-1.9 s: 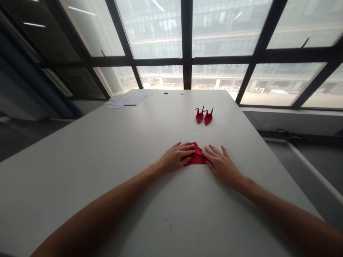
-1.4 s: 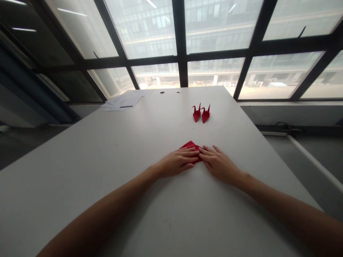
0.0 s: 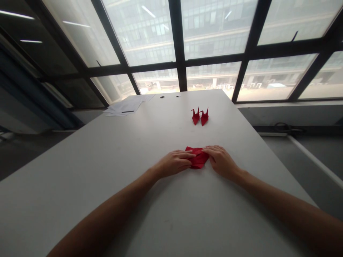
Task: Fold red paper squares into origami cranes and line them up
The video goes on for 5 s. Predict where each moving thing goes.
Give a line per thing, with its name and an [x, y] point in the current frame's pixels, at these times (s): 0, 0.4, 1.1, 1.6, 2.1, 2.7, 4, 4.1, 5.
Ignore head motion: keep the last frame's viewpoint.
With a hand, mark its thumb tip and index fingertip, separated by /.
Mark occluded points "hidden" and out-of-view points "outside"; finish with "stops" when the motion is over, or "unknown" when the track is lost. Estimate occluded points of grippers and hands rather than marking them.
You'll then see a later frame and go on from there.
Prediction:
partly folded red origami paper: [197, 157] [194, 151] [197, 158] [201, 157] [198, 158] [197, 156] [195, 153] stops
left hand: [190, 166]/[193, 167] [185, 149]/[186, 152] [198, 170]/[202, 153] [198, 171]/[201, 154] [200, 172]/[200, 152] [196, 168]/[199, 159] [191, 160]/[198, 157] [191, 160]/[198, 157] [192, 164]/[188, 150]
right hand: [210, 155]/[200, 152] [207, 150]/[205, 145] [201, 162]/[198, 149] [205, 159]/[211, 147] [199, 166]/[198, 151] [205, 160]/[197, 150] [202, 161]/[195, 158] [202, 162]/[194, 158] [199, 165]/[194, 155]

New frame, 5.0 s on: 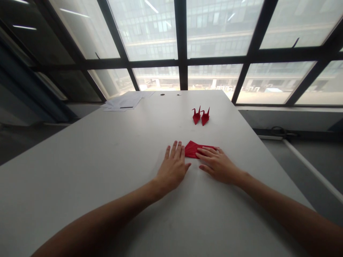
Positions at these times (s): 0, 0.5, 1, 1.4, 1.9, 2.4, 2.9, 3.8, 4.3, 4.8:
partly folded red origami paper: [196, 151] [201, 160] [201, 163] [199, 163] [196, 161] [196, 162] [196, 163] [195, 161] [195, 161] [198, 158]
left hand: [192, 164]/[188, 149] [194, 161]/[195, 157] [194, 162]/[197, 158] [194, 162]/[196, 154] [193, 162]/[193, 148] [193, 162]/[195, 146] [195, 167]/[200, 153] [189, 161]/[193, 149] [191, 161]/[195, 149] [193, 163]/[196, 150]
right hand: [199, 165]/[194, 155] [206, 150]/[204, 147] [205, 154]/[201, 153] [199, 162]/[196, 160] [197, 165]/[193, 163] [197, 165]/[193, 162] [194, 171]/[195, 153] [194, 175]/[192, 157] [195, 171]/[192, 156] [199, 161]/[199, 156]

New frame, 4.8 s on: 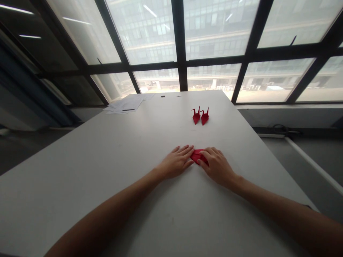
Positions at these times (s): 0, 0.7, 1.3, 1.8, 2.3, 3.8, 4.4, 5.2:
left hand: [194, 162]/[196, 149] [192, 156]/[196, 152] [189, 154]/[194, 151] [196, 164]/[201, 150] [196, 165]/[201, 150] [192, 154]/[197, 152] [186, 151]/[192, 143] [193, 158]/[196, 154]
right hand: [199, 159]/[199, 155] [201, 157]/[197, 153] [202, 157]/[197, 152] [200, 158]/[196, 147] [200, 155]/[202, 144] [203, 157]/[195, 152] [205, 160]/[199, 162] [202, 160]/[203, 159]

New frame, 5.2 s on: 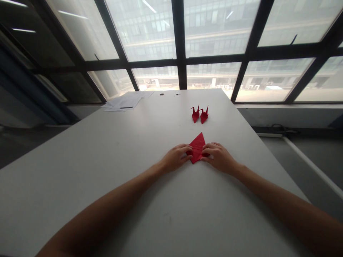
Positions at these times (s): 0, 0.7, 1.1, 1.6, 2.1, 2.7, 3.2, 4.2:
partly folded red origami paper: [197, 148] [197, 150] [197, 150] [198, 151] [196, 154] [194, 159] [196, 159] [200, 157]
left hand: [192, 157]/[195, 153] [193, 160]/[194, 151] [190, 155]/[195, 152] [189, 151]/[194, 149] [186, 149]/[191, 148] [187, 149]/[191, 150] [191, 150]/[195, 141] [199, 167]/[203, 165]
right hand: [201, 159]/[202, 157] [209, 153]/[204, 154] [210, 152]/[204, 153] [209, 149]/[205, 150] [206, 149]/[204, 149] [203, 157]/[199, 153] [202, 151]/[203, 155] [204, 151]/[197, 143]

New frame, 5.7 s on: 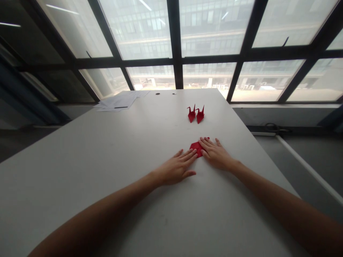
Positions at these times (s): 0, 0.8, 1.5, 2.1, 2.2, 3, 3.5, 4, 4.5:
partly folded red origami paper: [196, 150] [208, 143] [195, 152] [194, 152] [194, 152] [196, 151] [194, 153] [196, 151] [197, 151]
left hand: [195, 175]/[201, 155] [196, 172]/[199, 156] [192, 162]/[196, 149] unknown
right hand: [202, 150]/[198, 141] [213, 143]/[211, 135] [198, 154]/[196, 143] [192, 158]/[190, 144] [192, 158]/[191, 144] [201, 147]/[201, 135] [193, 159]/[191, 145] [200, 151]/[201, 140] [202, 146]/[201, 135]

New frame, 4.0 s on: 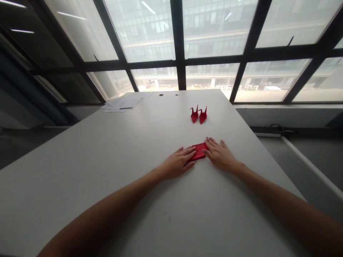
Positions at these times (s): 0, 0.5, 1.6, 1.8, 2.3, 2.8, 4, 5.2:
left hand: [195, 164]/[199, 151] [195, 164]/[199, 151] [194, 164]/[199, 151] [194, 164]/[199, 151] [196, 162]/[201, 150] [194, 160]/[196, 159] [189, 157]/[196, 156] [192, 159]/[193, 149]
right hand: [202, 151]/[203, 141] [204, 146]/[204, 135] [204, 149]/[204, 140] [209, 146]/[208, 139] [200, 157]/[193, 148] [198, 158]/[194, 156] [197, 158]/[189, 149] [195, 163]/[193, 148]

